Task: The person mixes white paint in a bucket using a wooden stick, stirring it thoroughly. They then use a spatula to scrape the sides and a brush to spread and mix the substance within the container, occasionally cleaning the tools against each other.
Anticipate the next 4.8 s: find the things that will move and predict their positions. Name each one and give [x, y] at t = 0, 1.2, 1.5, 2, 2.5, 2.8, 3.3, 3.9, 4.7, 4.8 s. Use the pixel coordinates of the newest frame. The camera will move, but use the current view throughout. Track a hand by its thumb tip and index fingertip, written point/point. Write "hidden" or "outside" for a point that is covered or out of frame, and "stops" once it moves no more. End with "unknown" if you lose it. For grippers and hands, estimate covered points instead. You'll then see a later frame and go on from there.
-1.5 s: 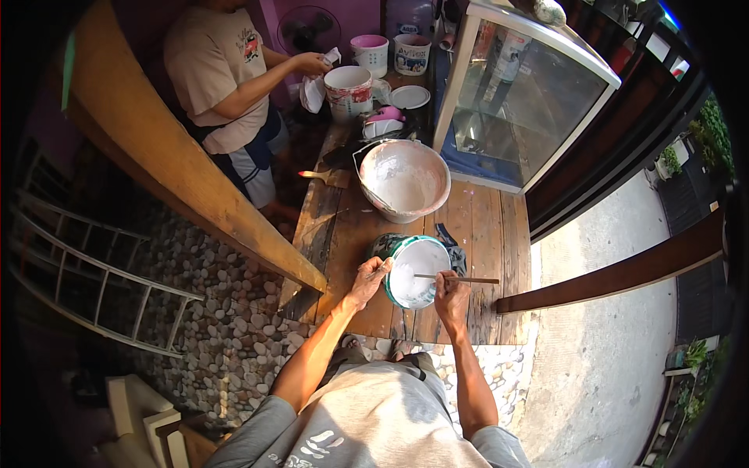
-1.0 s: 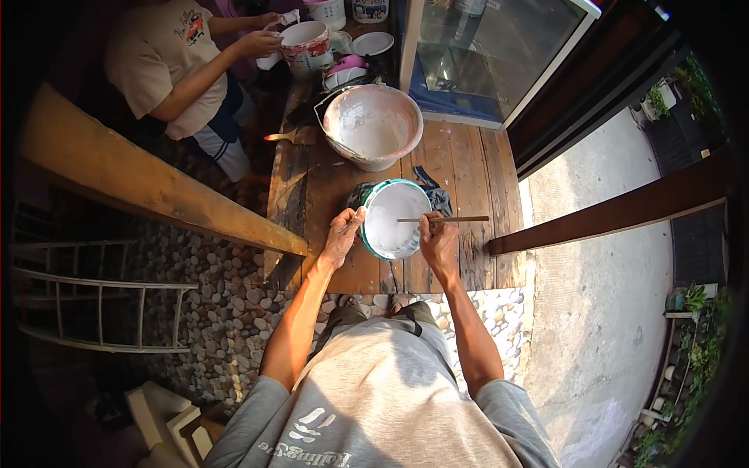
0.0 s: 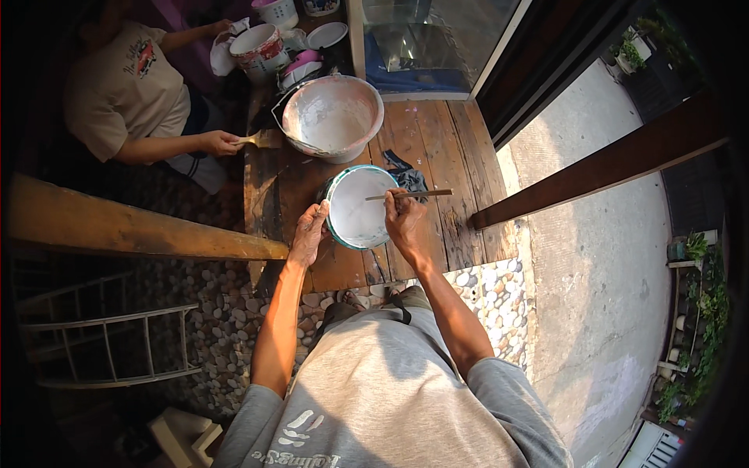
thin wooden stirring stick: [408, 195] [400, 225] [408, 204] [409, 205] [407, 211] [411, 218] [412, 214] [403, 201] [390, 206] [393, 196]
left hand: [326, 203]/[325, 217] [330, 202]/[327, 216] [333, 202]/[328, 217] [336, 201]/[331, 218] [335, 201]/[331, 216] [337, 201]/[333, 217] [337, 200]/[333, 216] [327, 200]/[335, 203] [325, 202]/[334, 205] [327, 200]/[328, 214]
right hand: [388, 192]/[390, 193] [379, 224]/[380, 224] [385, 202]/[385, 202] [385, 205]/[385, 205] [385, 208]/[384, 210] [390, 214]/[391, 215] [392, 214]/[391, 216] [385, 197]/[386, 200] [366, 200]/[367, 203] [371, 190]/[370, 191]

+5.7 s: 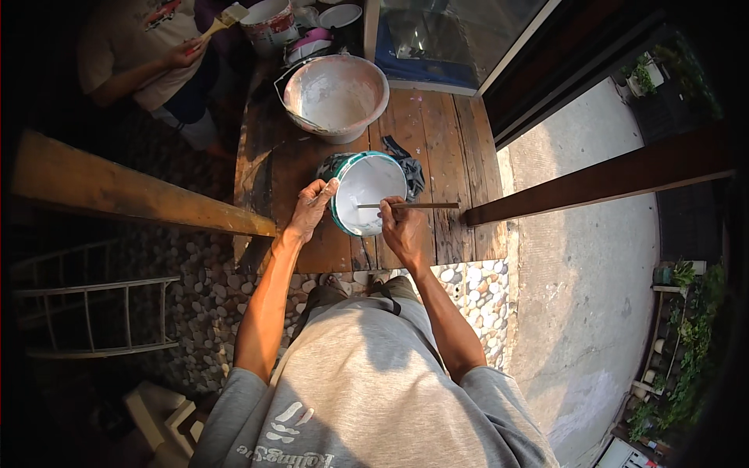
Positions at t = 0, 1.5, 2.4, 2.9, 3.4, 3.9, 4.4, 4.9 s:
small teal paint bucket: [366, 193] [368, 193] [362, 185] [359, 185] [339, 187] [335, 193] [328, 192] [328, 192]
thin wooden stirring stick: [407, 206] [410, 197] [403, 195] [396, 179] [366, 162] [355, 165] [361, 168] [365, 168]
left hand: [336, 181]/[330, 199] [344, 184]/[337, 199] [330, 177]/[325, 193] [326, 177]/[323, 195] [299, 194]/[310, 196] [298, 216]/[310, 216] [316, 251]/[287, 242] [309, 252]/[303, 255]
right hand: [384, 202]/[385, 205] [383, 196]/[382, 199] [378, 196]/[380, 200] [373, 186]/[373, 191] [353, 182]/[353, 180] [343, 178]/[348, 178] [352, 182]/[354, 183] [354, 189]/[355, 189]

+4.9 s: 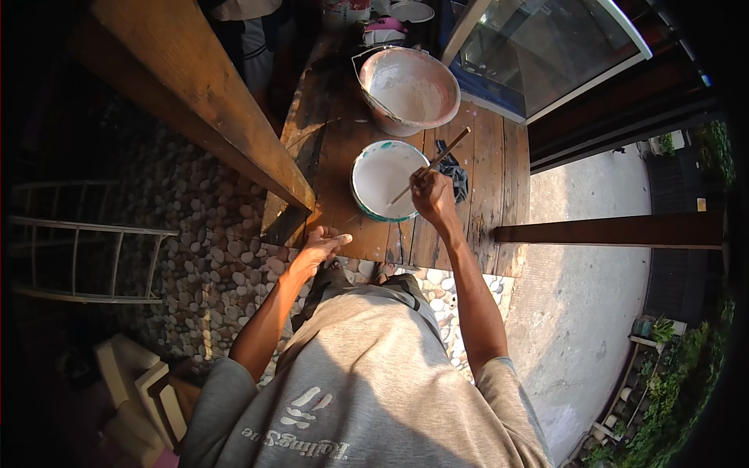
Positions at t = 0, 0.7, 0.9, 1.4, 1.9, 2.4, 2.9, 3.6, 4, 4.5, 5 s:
small teal paint bucket: [391, 180] [391, 180] [391, 180] [391, 180] [407, 187] [418, 196] [422, 198] [423, 198] [424, 199] stops
thin wooden stirring stick: [429, 166] [431, 167] [426, 172] [441, 194] [452, 211] [474, 226] [475, 228] [463, 222] [475, 228] [478, 226] [467, 209]
left hand: [350, 235]/[339, 236] [358, 216]/[343, 203] [337, 180]/[344, 182] [339, 161]/[346, 169] [368, 169]/[369, 173] [387, 175]/[384, 180] [392, 176]/[390, 182] stops
right hand: [415, 184]/[415, 184] [415, 178]/[416, 180] [411, 186]/[411, 188] [428, 184]/[414, 192] [447, 213]/[442, 210] [448, 219]/[451, 226] [451, 222]/[452, 227] [445, 216]/[446, 221] [452, 222]/[453, 224] [455, 219]/[457, 220] [447, 199]/[449, 201]

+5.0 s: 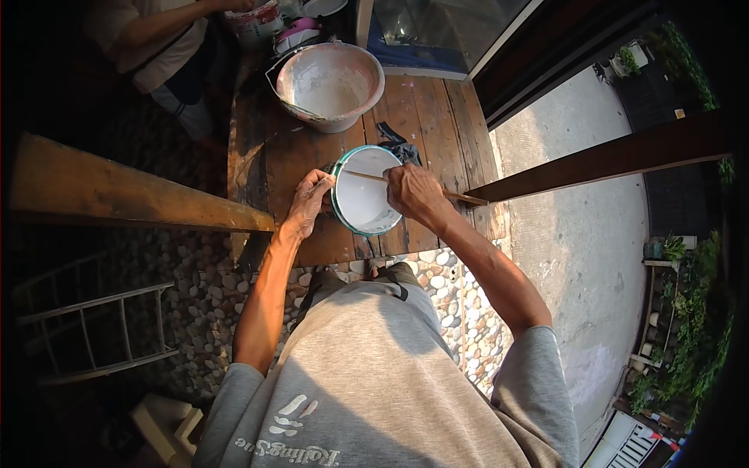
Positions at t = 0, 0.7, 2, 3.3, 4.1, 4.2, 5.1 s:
thin wooden stirring stick: [415, 186] [421, 201] [438, 205] [439, 205] [431, 197] [437, 207] [434, 195]
right hand: [391, 182]/[396, 184] [395, 198]/[398, 203] [409, 205]/[412, 203] [409, 204]/[417, 203] [405, 197]/[410, 193] [408, 205]/[412, 201] [409, 193]/[416, 189]

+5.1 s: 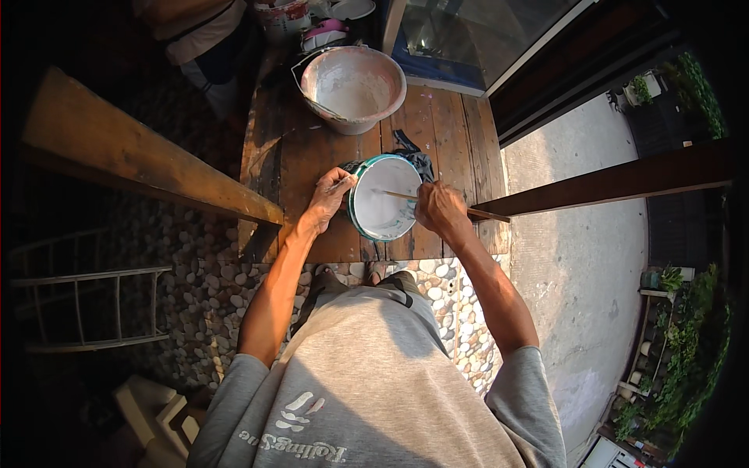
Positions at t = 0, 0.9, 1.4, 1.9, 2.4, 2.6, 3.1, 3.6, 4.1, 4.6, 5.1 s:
thin wooden stirring stick: [445, 205] [442, 211] [436, 220] [431, 216] [427, 212] [421, 207] [442, 215] [437, 205] [438, 214] [444, 211] [450, 215]
right hand: [422, 201]/[428, 198] [419, 202]/[423, 203] [412, 210]/[419, 209] [409, 214]/[412, 210] [407, 210]/[411, 210] [400, 203]/[403, 204] [416, 207]/[419, 212] [414, 198]/[419, 202] [415, 208]/[420, 208] [421, 206]/[426, 203] [421, 207]/[428, 205]

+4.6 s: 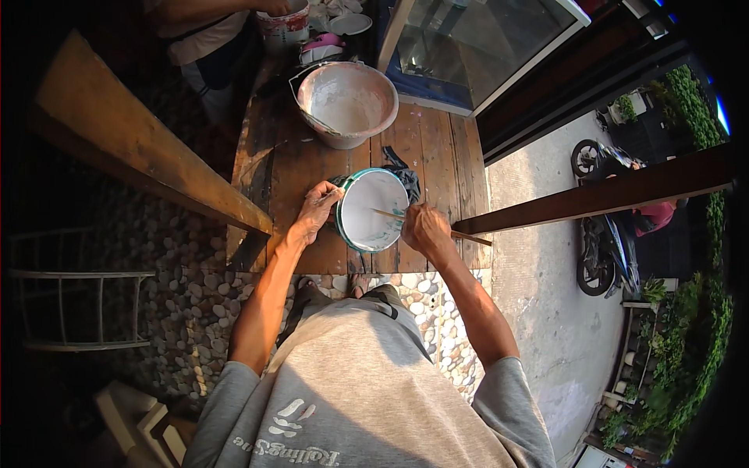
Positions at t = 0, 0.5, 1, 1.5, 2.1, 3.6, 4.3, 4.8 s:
small teal paint bucket: [371, 209] [373, 210] [374, 210] [375, 211] [371, 209] [342, 202] [340, 208] [340, 208]
thin wooden stirring stick: [431, 226] [436, 229] [433, 235] [425, 233] [424, 223] [410, 197] [394, 193] [398, 211]
left hand: [344, 191]/[341, 197] [345, 191]/[343, 197] [347, 190]/[344, 196] [349, 189]/[346, 194] [343, 186]/[341, 193] [298, 192]/[308, 194] [300, 213]/[297, 232] [303, 262]/[290, 260]
right hand: [408, 220]/[413, 218] [408, 221]/[415, 219] [406, 230]/[410, 230] [402, 229]/[407, 229] [401, 216]/[407, 215] [384, 198]/[387, 203] [362, 200]/[367, 202] [364, 205]/[371, 212]

